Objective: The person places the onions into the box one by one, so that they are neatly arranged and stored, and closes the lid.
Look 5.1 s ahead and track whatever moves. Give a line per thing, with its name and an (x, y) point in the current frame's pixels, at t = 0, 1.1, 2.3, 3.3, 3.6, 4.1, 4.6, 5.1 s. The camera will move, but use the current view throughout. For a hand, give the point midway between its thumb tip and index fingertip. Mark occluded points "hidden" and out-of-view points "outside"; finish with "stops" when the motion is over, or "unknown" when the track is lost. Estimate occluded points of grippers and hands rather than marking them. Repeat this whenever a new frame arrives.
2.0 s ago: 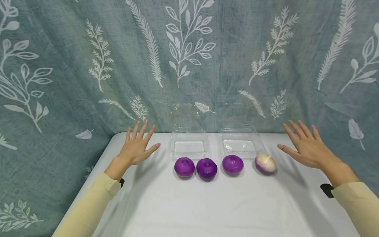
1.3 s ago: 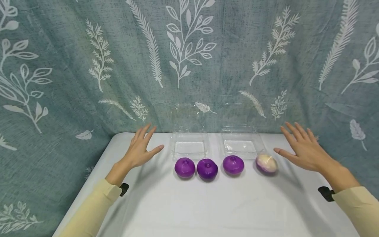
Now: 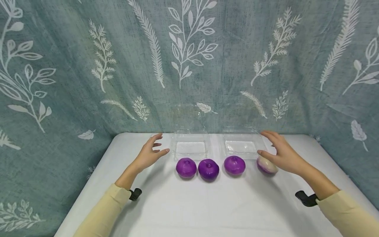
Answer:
dark purple onion: (208, 170) (208, 170) (208, 169) (202, 151) (194, 145) (190, 144) (185, 144) (183, 144)
left hand: (171, 140) (174, 146) (178, 147) stops
right hand: (260, 141) (217, 163) (211, 162) (205, 145) (199, 140) (194, 139) (190, 139) (187, 139)

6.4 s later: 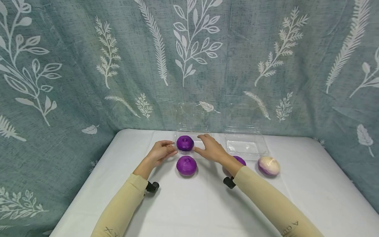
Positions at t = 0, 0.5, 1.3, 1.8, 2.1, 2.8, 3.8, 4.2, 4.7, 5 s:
purple onion: (187, 166) (187, 166) (187, 166) (186, 166) (185, 166) (184, 168) (198, 160) (203, 154) (204, 146) (203, 142)
right hand: (200, 141) (205, 147) (202, 157) (194, 164) (192, 162) (190, 163) (202, 157) (207, 150) (209, 142) (208, 139)

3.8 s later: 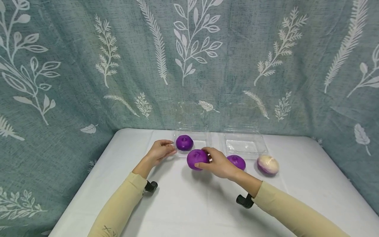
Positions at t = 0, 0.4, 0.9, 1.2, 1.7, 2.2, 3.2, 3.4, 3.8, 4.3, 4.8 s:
purple onion: (198, 159) (202, 153) (204, 145) (203, 142) (203, 139) (201, 140) (200, 144) stops
right hand: (202, 156) (207, 150) (208, 142) (208, 138) (207, 136) (204, 138) (203, 138) (206, 127) (212, 116) (213, 113) (215, 117)

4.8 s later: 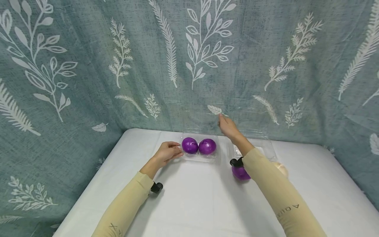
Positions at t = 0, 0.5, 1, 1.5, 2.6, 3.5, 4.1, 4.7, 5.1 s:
clear plastic clamshell box: (200, 137) (200, 141) (200, 146) stops
left hand: (185, 146) (186, 146) (185, 146) (184, 144) (186, 146) (186, 146) (186, 147) (184, 146) (179, 140)
right hand: (223, 120) (223, 127) (223, 139) (223, 147) (221, 150) (221, 150) (221, 150) (224, 147) (235, 148)

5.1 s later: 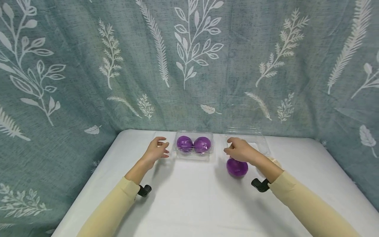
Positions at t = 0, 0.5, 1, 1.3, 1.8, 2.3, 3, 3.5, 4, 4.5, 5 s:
cream and purple onion: (271, 166) (271, 166) (271, 166) (271, 166) (272, 167) (272, 167) (273, 164) (265, 154) (252, 145) (241, 143) (238, 142)
left hand: (173, 140) (197, 139) (224, 143) (228, 144) (232, 149) stops
right hand: (228, 145) (250, 148) (272, 158) (276, 162) (275, 163) (274, 163) (274, 159) (268, 149) (256, 143) (244, 141) (242, 140)

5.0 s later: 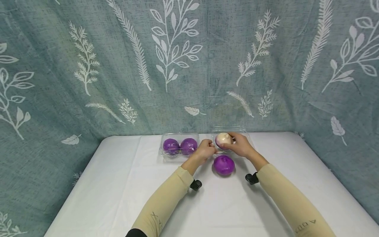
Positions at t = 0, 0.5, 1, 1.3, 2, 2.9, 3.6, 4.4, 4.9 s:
right hand: (227, 138) (226, 139) (226, 139) (228, 139) (235, 140) (240, 149) (235, 158) (228, 160) (228, 159)

